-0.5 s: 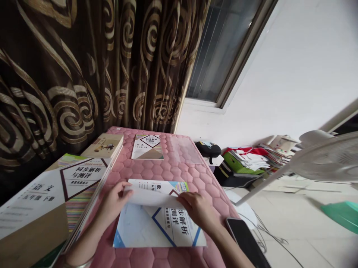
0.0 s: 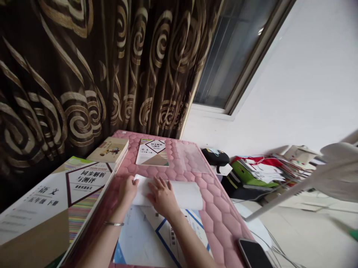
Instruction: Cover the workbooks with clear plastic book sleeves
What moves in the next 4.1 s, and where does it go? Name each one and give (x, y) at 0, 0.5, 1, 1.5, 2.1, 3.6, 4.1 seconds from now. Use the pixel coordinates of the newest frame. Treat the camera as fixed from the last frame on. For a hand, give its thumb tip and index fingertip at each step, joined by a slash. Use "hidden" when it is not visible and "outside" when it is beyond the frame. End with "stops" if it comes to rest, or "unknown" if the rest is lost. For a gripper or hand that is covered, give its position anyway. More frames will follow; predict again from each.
clear plastic book sleeve: hidden hidden hidden hidden (160, 173) (164, 166) (164, 165)
left hand: (137, 179)/(136, 183) (142, 167)/(139, 168) (138, 181)/(136, 178) unknown
right hand: (149, 195)/(148, 184) (154, 191)/(152, 178) (146, 201)/(144, 189) (141, 208)/(139, 195) unknown

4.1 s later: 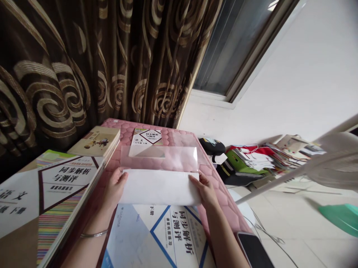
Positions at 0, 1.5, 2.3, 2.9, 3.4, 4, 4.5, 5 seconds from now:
left hand: (130, 173)/(129, 172) (128, 174)/(129, 170) (129, 174)/(129, 170) (133, 175)/(128, 169) (133, 175)/(128, 169) (133, 175)/(130, 174) (132, 174)/(127, 179) (131, 174)/(127, 180)
right hand: (191, 176)/(192, 177) (197, 175)/(197, 178) stops

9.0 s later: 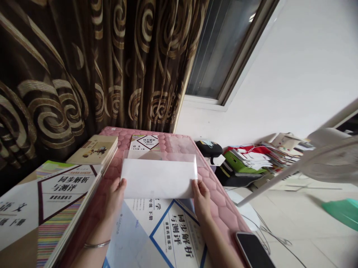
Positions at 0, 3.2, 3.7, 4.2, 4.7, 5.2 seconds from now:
right hand: (194, 180)/(190, 184) (192, 182)/(189, 183) (192, 182)/(190, 186) (191, 181)/(193, 191) (191, 182)/(189, 183) (190, 172)/(189, 176)

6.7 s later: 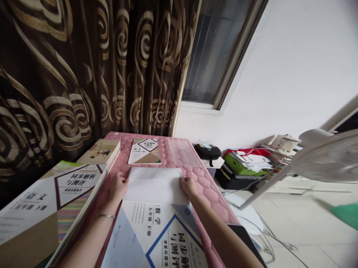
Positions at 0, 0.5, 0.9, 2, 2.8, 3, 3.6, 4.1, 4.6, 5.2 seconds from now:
left hand: (127, 179)/(125, 175) (131, 184)/(127, 181) (125, 191)/(123, 185) (147, 189)/(148, 180) (152, 177)/(150, 168) (149, 178)/(150, 169) (135, 174)/(133, 168) (159, 179)/(158, 170) (154, 177)/(154, 169) (135, 184)/(137, 177)
right hand: (181, 179)/(181, 183) (182, 178)/(181, 182) (181, 178)/(180, 181) (162, 185)/(166, 178) (166, 183)/(171, 177) (147, 176)/(149, 169) (168, 175)/(173, 169) (168, 175)/(173, 169) (158, 175)/(161, 169) (169, 175)/(175, 169)

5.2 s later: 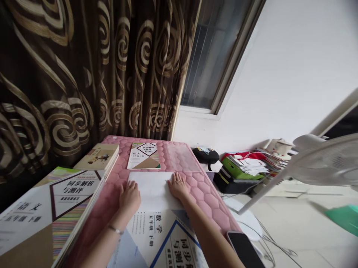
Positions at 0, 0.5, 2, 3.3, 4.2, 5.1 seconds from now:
left hand: (134, 191)/(136, 183) (136, 200)/(136, 191) (136, 201)/(136, 192) (181, 198)/(178, 187) stops
right hand: (169, 180)/(174, 174) (134, 183)/(141, 183) (129, 179)/(136, 178) (180, 186)/(179, 188) (179, 183)/(184, 183) (177, 173)/(181, 175)

